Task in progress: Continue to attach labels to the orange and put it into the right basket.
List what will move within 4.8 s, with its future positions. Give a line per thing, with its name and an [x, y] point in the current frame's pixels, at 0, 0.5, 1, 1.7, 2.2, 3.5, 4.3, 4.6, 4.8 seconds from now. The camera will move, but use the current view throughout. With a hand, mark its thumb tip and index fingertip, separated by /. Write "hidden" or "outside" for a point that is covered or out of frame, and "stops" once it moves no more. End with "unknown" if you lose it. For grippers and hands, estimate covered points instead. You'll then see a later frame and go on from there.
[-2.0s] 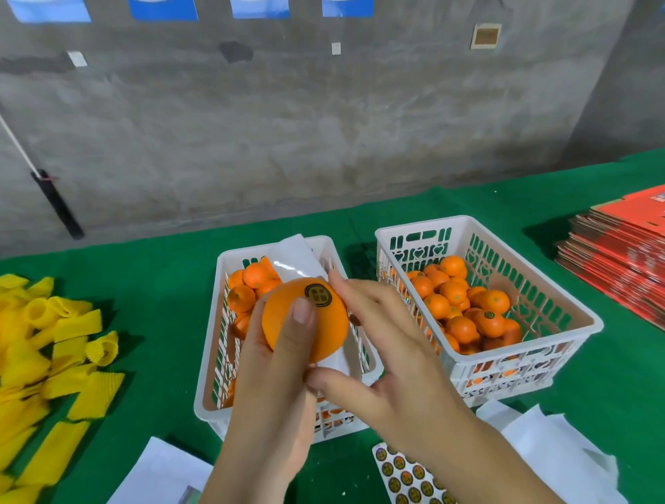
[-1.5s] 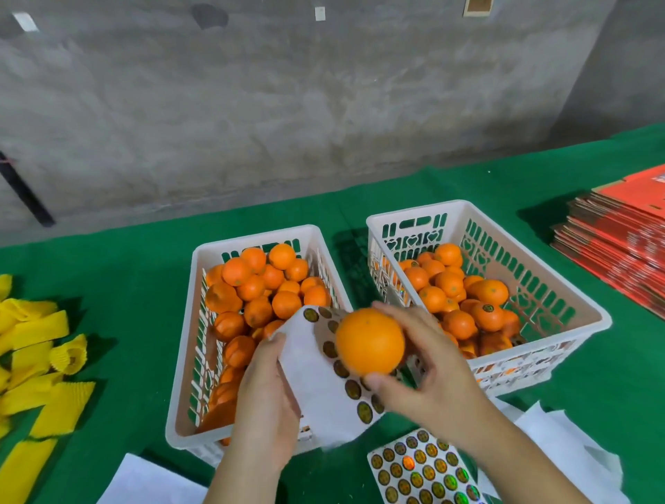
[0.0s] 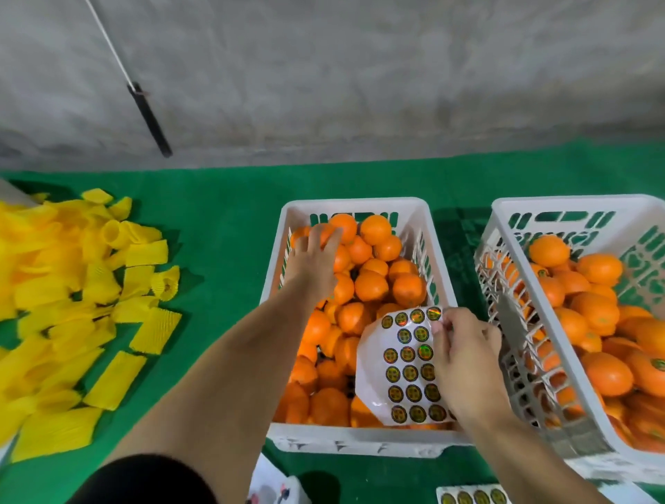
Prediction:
sheet of round labels: [405, 366] [408, 368] [408, 368] [426, 439] outside hidden outside [429, 385] [396, 371]
orange: [326, 237] [351, 275] [339, 352] [359, 481] outside hidden outside outside [635, 411]
left hand: [329, 272]/[334, 226] [362, 260]/[350, 259] [347, 317]/[357, 309] [397, 461]/[383, 373] outside/[436, 454] outside/[478, 499] [397, 440]/[426, 413] [398, 403]/[417, 381] [356, 338]/[379, 320]
right hand: [437, 325]/[436, 327] [441, 324]/[438, 325] [447, 330]/[442, 329] [430, 430]/[433, 362] outside outside outside outside/[463, 475] [591, 426]/[637, 359]

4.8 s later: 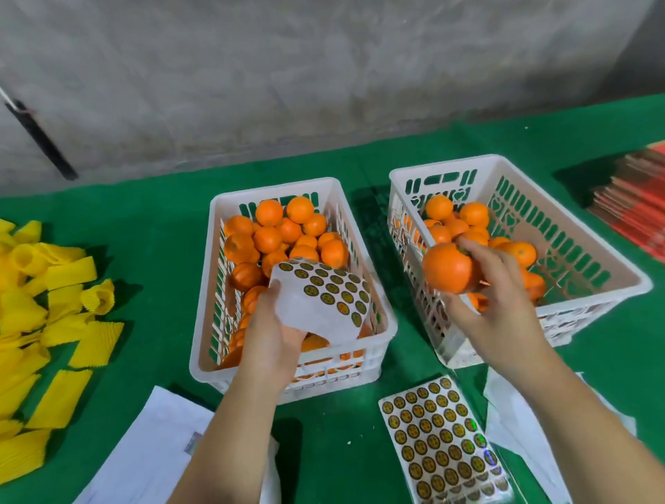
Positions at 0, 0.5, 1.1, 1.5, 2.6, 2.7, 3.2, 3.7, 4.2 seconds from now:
sheet of round labels: [320, 299] [326, 302] [338, 291] [335, 286] [344, 348] [350, 345] [370, 355] [325, 304] [276, 271]
orange: [450, 268] [480, 283] hidden hidden hidden hidden hidden hidden hidden
orange: hidden hidden hidden [258, 309] [326, 411] [328, 414] [333, 406] [331, 375] [305, 346]
left hand: [284, 279]/[303, 266] [299, 300]/[312, 275] [272, 304]/[269, 280] [278, 320]/[266, 288] [366, 486]/[330, 336] [371, 495]/[333, 339] outside/[335, 344] [385, 452]/[339, 336] [344, 381]/[318, 312]
right hand: [444, 297]/[458, 244] [477, 280]/[476, 278] [348, 278]/[357, 284] [349, 277]/[361, 290] [368, 368]/[356, 320] [368, 368]/[355, 320] [402, 324]/[386, 319] [363, 364]/[350, 343] [296, 427]/[316, 273]

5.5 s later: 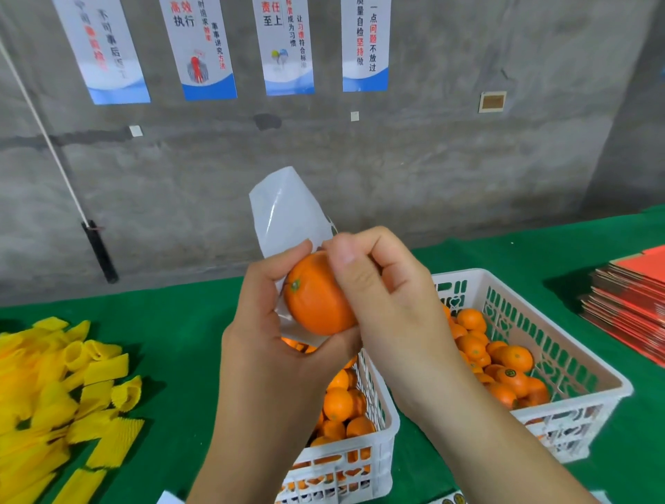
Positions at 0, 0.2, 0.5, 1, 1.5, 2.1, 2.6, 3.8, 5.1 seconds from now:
sheet of round labels: [291, 229] [297, 239] [310, 266] [346, 373] [330, 368] [325, 361] [345, 331] [310, 327] [289, 236]
orange: [321, 293] [325, 299] [336, 318] [431, 358] hidden hidden hidden hidden hidden
orange: [261, 348] [261, 348] [261, 348] [261, 348] [261, 348] [258, 341] [266, 350] [310, 387] [301, 284]
left hand: [373, 339]/[319, 253] [375, 345]/[319, 257] [391, 361]/[327, 282] [338, 373]/[335, 350] [301, 378]/[285, 351] [255, 369]/[268, 326] [257, 336]/[274, 339] [342, 417]/[318, 345] [348, 285]/[306, 253]
right hand: [329, 244]/[321, 258] [350, 242]/[328, 265] [370, 272]/[337, 282] [432, 341]/[436, 348] [354, 367]/[346, 362] [352, 362]/[344, 359] [375, 343]/[368, 335] [348, 334]/[340, 334] [324, 325]/[326, 236]

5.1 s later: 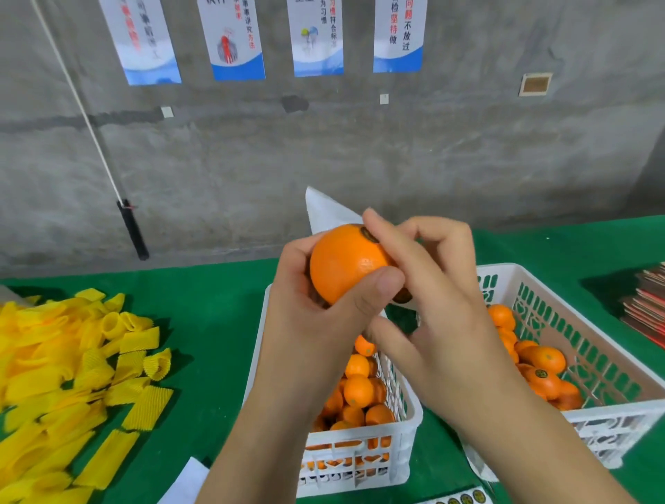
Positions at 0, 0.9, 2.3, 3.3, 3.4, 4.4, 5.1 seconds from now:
sheet of round labels: [335, 215] [321, 184] [346, 348] [365, 347] [365, 345] [349, 323] [350, 330]
orange: [350, 265] [343, 236] hidden hidden hidden hidden hidden
orange: [311, 299] [311, 299] [311, 299] [314, 297] [315, 295] [317, 373] [354, 385]
left hand: [401, 268]/[346, 235] [385, 239]/[329, 209] [336, 348]/[322, 331] [313, 312]/[318, 288] [312, 312]/[318, 286] [329, 375]/[328, 347] [367, 406]/[352, 339]
right hand: [363, 310]/[371, 218] [350, 286]/[374, 190] [362, 347]/[350, 352] [385, 366]/[379, 356] [386, 364]/[379, 353] [380, 320]/[377, 305] [380, 348]/[373, 341]

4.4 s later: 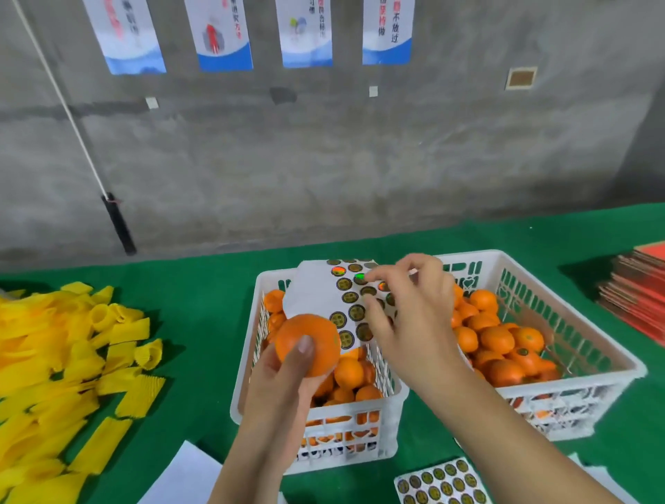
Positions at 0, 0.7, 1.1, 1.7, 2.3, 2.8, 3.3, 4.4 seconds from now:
sheet of round labels: [338, 299] [338, 302] [342, 302] [313, 302] [309, 319] [326, 316] [346, 326] [362, 354]
orange: [308, 345] [337, 349] [342, 348] [341, 355] [328, 365] [351, 364] [378, 369] hidden
left hand: [318, 344]/[318, 324] [353, 366]/[340, 312] [370, 369]/[341, 309] [384, 379]/[346, 319] [361, 369]/[343, 333] [376, 372]/[358, 330] [384, 360]/[370, 334] [337, 370]/[337, 364]
right hand: [367, 295]/[364, 282] [367, 319]/[360, 314] [394, 283]/[390, 281] [361, 347]/[350, 334] [332, 418]/[335, 319] [357, 405]/[367, 314] [382, 407]/[383, 328] [382, 358]/[378, 334]

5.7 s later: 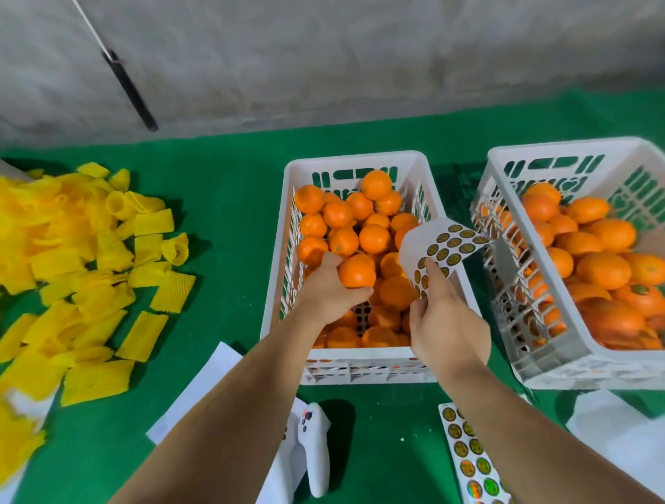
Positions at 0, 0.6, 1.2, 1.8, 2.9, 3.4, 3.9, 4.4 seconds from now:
sheet of round labels: [439, 249] [434, 261] [431, 259] [411, 259] [386, 262] [433, 307] [393, 252] [383, 272]
orange: [356, 272] [350, 295] [369, 302] [400, 295] [410, 325] [417, 333] [404, 315] [409, 319]
left hand: [372, 291]/[345, 260] [376, 301]/[352, 274] [400, 315]/[362, 282] [427, 294]/[408, 277] [439, 344]/[416, 295] [447, 360]/[420, 311] [439, 335]/[402, 295] [426, 331]/[405, 308]
right hand: [424, 298]/[430, 258] [417, 297]/[421, 265] [413, 298]/[412, 270] [416, 287]/[408, 263] [396, 280]/[374, 266] [396, 290]/[377, 290] [420, 281]/[413, 279] [412, 343]/[394, 308]

